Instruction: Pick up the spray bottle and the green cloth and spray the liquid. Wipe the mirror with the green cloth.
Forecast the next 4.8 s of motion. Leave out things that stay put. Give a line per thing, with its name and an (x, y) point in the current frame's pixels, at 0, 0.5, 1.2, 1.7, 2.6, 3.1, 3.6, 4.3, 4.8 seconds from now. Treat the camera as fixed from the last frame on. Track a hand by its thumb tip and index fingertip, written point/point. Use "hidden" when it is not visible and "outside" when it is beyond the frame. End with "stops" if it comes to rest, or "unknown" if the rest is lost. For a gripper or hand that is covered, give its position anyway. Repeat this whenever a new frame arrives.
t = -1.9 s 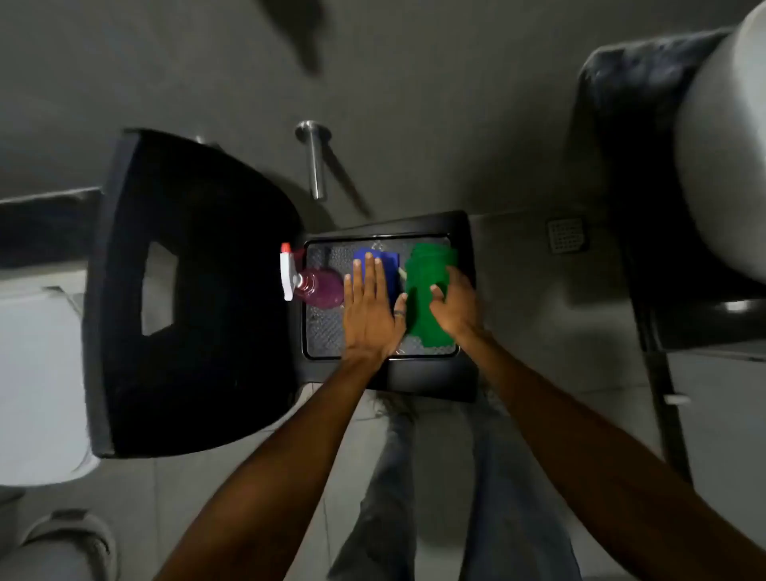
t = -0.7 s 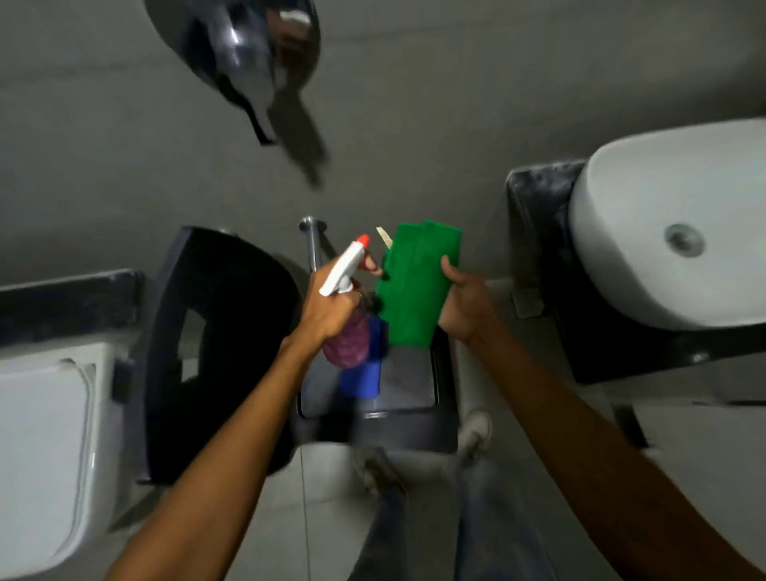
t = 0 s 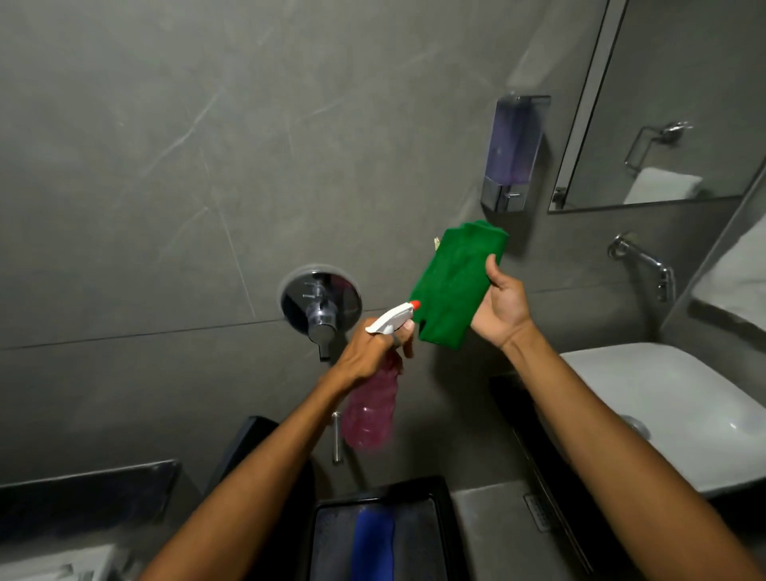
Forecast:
pink spray bottle: (373, 389) (386, 381) (356, 490) (334, 525) hidden hidden hidden hidden hidden
green cloth: (457, 283) (468, 287) (454, 379) (438, 456) (554, 318) (653, 175) (613, 145) (756, 145) (642, 36)
left hand: (413, 321)/(425, 321) (418, 306)/(421, 286) (370, 447)/(366, 436) (341, 509)/(325, 505) (537, 344)/(542, 339) (619, 70)/(602, 46) (597, 23)/outside (595, 23)/outside outside
right hand: (482, 257)/(448, 257) (495, 261)/(463, 263) (471, 357)/(446, 363) (462, 434)/(437, 432) (584, 311)/(541, 297) (683, 161)/(655, 146) (591, 151)/(607, 117) (747, 137)/outside (600, 52)/(626, 2)

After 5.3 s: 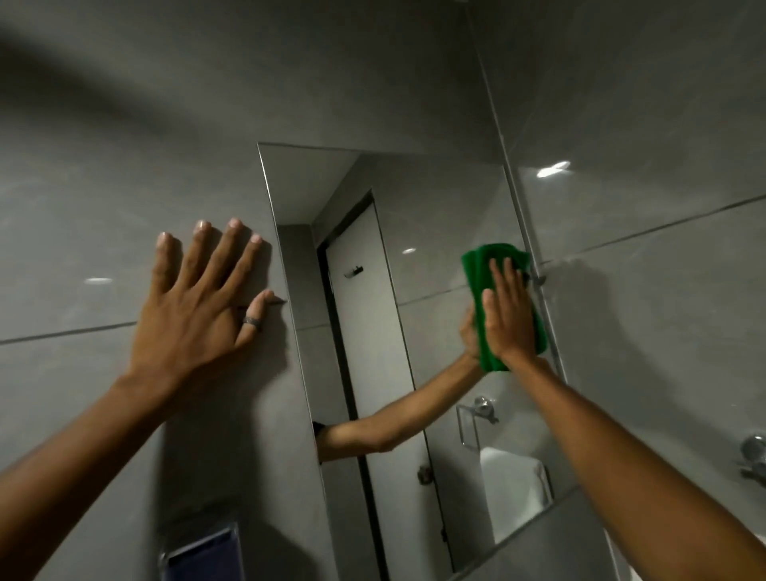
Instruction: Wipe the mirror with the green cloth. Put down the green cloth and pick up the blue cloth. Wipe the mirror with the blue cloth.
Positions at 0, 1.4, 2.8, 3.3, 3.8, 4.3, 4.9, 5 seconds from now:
green cloth: (503, 305) (503, 223) hidden hidden hidden hidden hidden hidden
right hand: (490, 290)/(496, 263) (489, 202)/(502, 182) unknown

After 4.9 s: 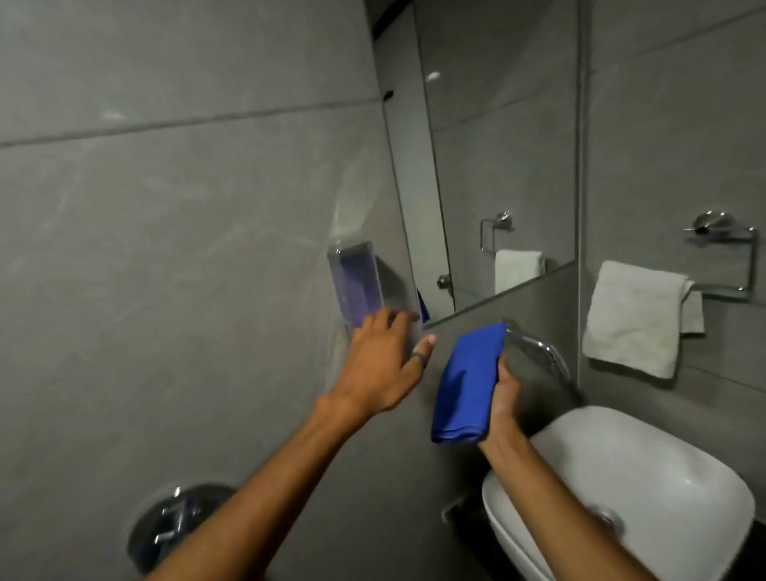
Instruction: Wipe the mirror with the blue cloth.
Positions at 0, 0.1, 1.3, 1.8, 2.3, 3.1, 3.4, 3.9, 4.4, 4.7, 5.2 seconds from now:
blue cloth: (468, 383) (477, 337) (555, 237) (411, 182) (518, 129) (440, 100) (394, 13) (542, 35) (469, 18) (394, 92) (433, 349)
left hand: (431, 337)/(415, 318) (430, 269)/(417, 253) (385, 183)/(378, 132) (377, 162)/(371, 120) (368, 93)/(353, 34) (369, 91)/(350, 34) (367, 92)/(342, 40) (364, 95)/(342, 40) (364, 94)/(344, 38) (356, 93)/(339, 40) (439, 375)/(429, 366)
right hand: (499, 354)/(467, 357) (507, 305)/(473, 308) (560, 215)/(579, 203) (395, 168)/(408, 130) (518, 100)/(535, 71) (427, 71)/(442, 27) outside outside outside (406, 43)/(406, 26) (455, 296)/(407, 310)

